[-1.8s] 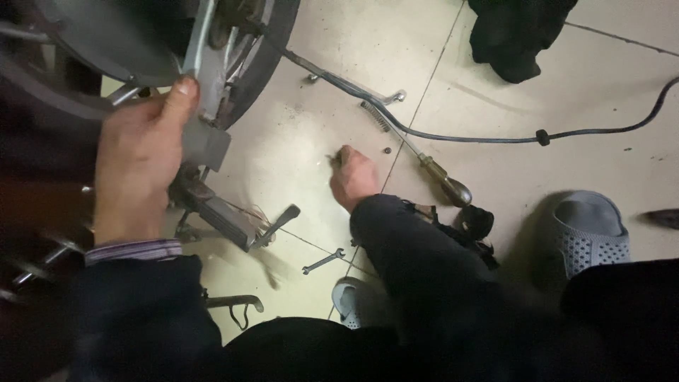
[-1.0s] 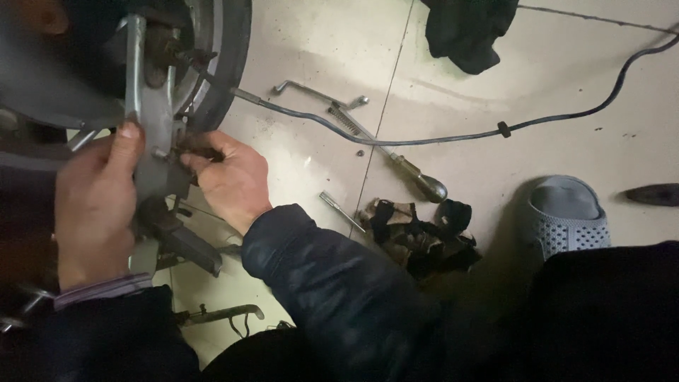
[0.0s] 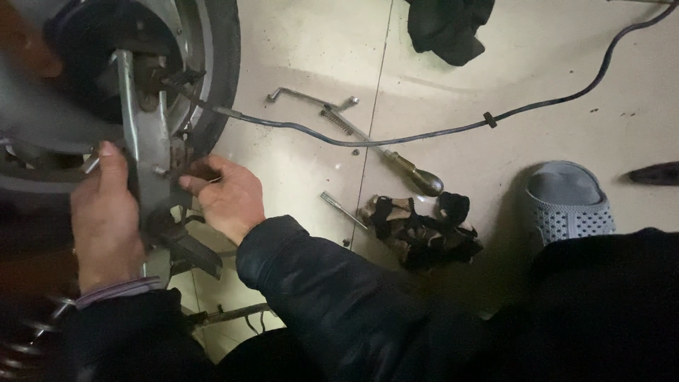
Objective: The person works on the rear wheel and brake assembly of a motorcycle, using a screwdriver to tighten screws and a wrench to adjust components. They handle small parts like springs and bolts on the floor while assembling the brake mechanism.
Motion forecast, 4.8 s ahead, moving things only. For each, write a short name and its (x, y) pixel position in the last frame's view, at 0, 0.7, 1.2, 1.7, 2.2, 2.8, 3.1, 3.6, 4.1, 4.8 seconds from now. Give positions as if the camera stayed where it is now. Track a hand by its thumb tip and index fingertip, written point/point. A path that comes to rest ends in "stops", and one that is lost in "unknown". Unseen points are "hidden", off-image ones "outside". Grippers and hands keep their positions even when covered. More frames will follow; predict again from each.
small metal bolt: (168, 173) (168, 173) (167, 171) (168, 171) (170, 170) (170, 170) (169, 169) (167, 168) (189, 174) (173, 166)
left hand: (105, 148)/(141, 176) (106, 146)/(141, 167) (104, 140)/(141, 165) (107, 137)/(146, 167) (117, 143)/(146, 162) (128, 145)/(146, 153) (126, 143)/(148, 157) (128, 147)/(146, 154) (153, 139)/(175, 158) (145, 126)/(171, 141)
right hand: (183, 179)/(186, 173) (181, 176)/(187, 170) (179, 172)/(182, 168) (181, 170)/(187, 181) (176, 160)/(189, 149) (175, 166)/(185, 137) (171, 163)/(184, 139) (179, 128)/(186, 124) (178, 173)/(193, 137) (182, 159)/(188, 151)

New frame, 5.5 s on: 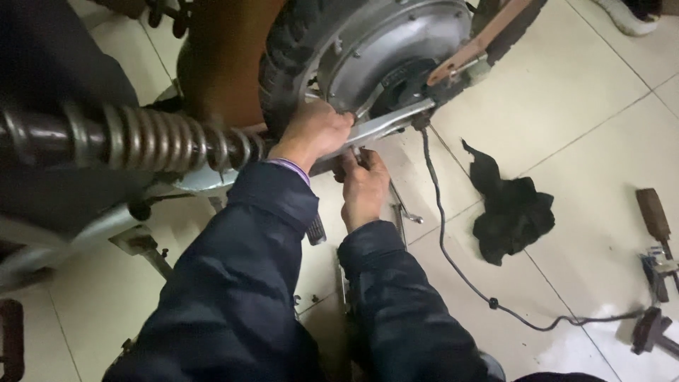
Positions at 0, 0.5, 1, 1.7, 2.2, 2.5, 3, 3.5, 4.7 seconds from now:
T-handle socket wrench with yellow grip: (343, 284) (343, 284) (343, 284) (343, 284) (343, 284) (343, 284) (343, 284) (343, 284) (350, 272)
small metal nut: (391, 249) (391, 249) (391, 249) (396, 245) (377, 218) (355, 187) (346, 196) hidden hidden
left hand: (352, 112)/(332, 130) (360, 110)/(327, 124) (359, 111)/(336, 113) (360, 105)/(324, 121) (351, 87)/(322, 109) (373, 148)/(357, 152) (379, 201)/(356, 190) (346, 170)/(344, 171) (317, 114)/(305, 114)
right hand: (345, 150)/(347, 153) (371, 191)/(370, 187) (427, 241)/(427, 242) (398, 245)/(400, 247) (382, 218)/(374, 214) (365, 193)/(355, 188) (345, 192)/(342, 185) (354, 191)/(348, 187) (349, 298)/(349, 291)

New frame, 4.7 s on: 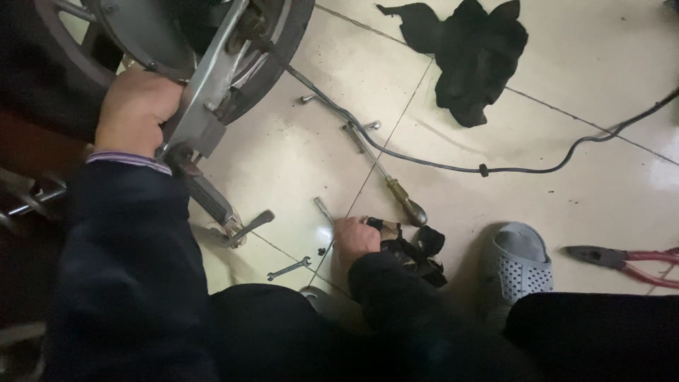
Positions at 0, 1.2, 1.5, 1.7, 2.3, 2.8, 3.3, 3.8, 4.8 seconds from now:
T-handle socket wrench with yellow grip: (330, 218) (328, 202) (320, 210) (315, 204) (312, 196) (299, 171) (297, 174) (303, 188) (285, 194)
left hand: (176, 94)/(173, 101) (175, 111)/(176, 106) (184, 94)/(190, 106) (196, 99)/(194, 105) (200, 89)/(203, 96) (187, 90)/(193, 97) (187, 102)/(193, 104) (172, 71)/(181, 90) (172, 75)/(176, 93)
right hand: (342, 241)/(342, 234) (328, 219)/(331, 213) (313, 199)/(315, 204) (317, 183)/(326, 185) (322, 184)/(314, 184) (313, 191)/(310, 170) (311, 199)/(308, 182) (325, 225)/(326, 211) (315, 223)/(314, 218)

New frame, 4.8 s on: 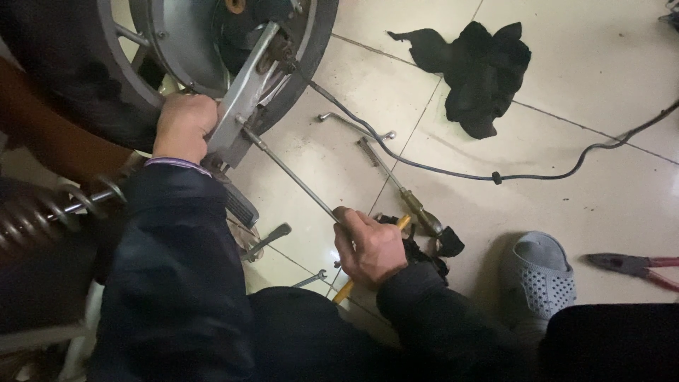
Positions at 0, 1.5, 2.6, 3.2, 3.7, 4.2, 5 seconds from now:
T-handle socket wrench with yellow grip: (310, 195) (317, 191) (321, 179) (329, 184) (332, 181) (339, 181) (331, 176)
small metal bolt: (241, 122) (239, 121) (239, 127) (249, 127) (247, 129) (255, 128) (243, 129)
left hand: (204, 95)/(206, 112) (201, 107)/(207, 120) (217, 106)/(224, 117) (217, 135)/(224, 120) (218, 111)/(223, 122) (221, 116)/(225, 119) (212, 107)/(217, 114)
right hand: (335, 227)/(333, 222) (433, 191)/(373, 206) (466, 178)/(385, 192) (391, 252)/(407, 194) (414, 220)/(408, 196) (391, 238)/(400, 193) (390, 224)/(412, 190)

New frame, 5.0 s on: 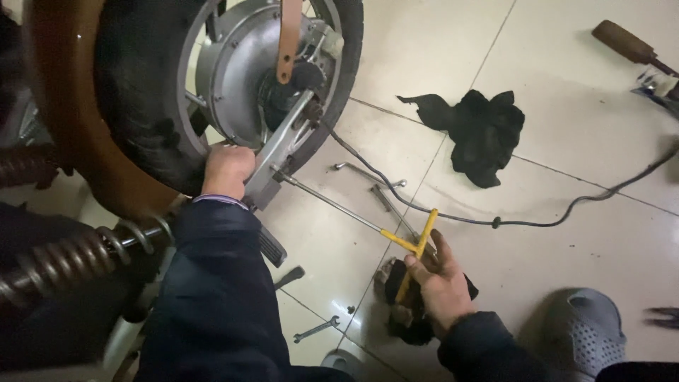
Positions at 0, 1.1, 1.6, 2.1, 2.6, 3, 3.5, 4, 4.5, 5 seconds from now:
T-handle socket wrench with yellow grip: (353, 215) (346, 224) (349, 223) (341, 227) (345, 221) (342, 225) stops
left hand: (240, 153)/(243, 160) (238, 160)/(244, 161) (241, 159)/(240, 170) (239, 150)/(243, 165) (239, 160)/(243, 169) (238, 174)/(243, 166) (238, 173)/(241, 167) (242, 154)/(237, 157) stops
right hand: (411, 262)/(429, 231) (414, 265)/(413, 258) (419, 281)/(413, 253) (400, 283)/(398, 274) (415, 286)/(410, 268) (408, 272)/(412, 255) (405, 282)/(394, 279) (406, 269)/(412, 257) (407, 280)/(396, 272) (405, 276)/(410, 251)

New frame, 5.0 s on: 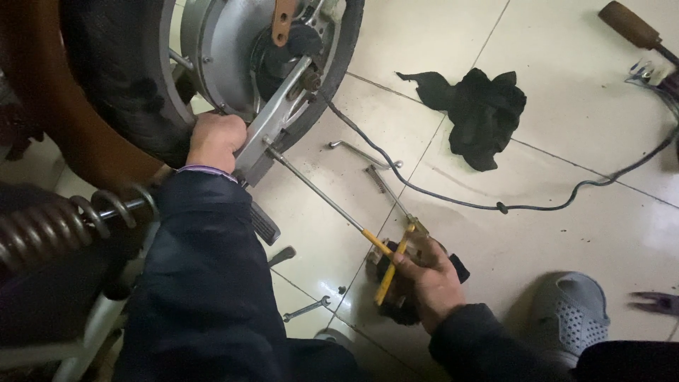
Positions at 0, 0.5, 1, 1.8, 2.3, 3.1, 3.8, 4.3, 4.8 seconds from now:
right hand: (399, 258)/(404, 233) (397, 260)/(387, 259) (408, 263)/(406, 245) (407, 263)/(401, 240) (404, 252)/(410, 234) (397, 256)/(410, 234) (406, 261)/(396, 248) (412, 265)/(411, 234) (403, 247)/(404, 238)

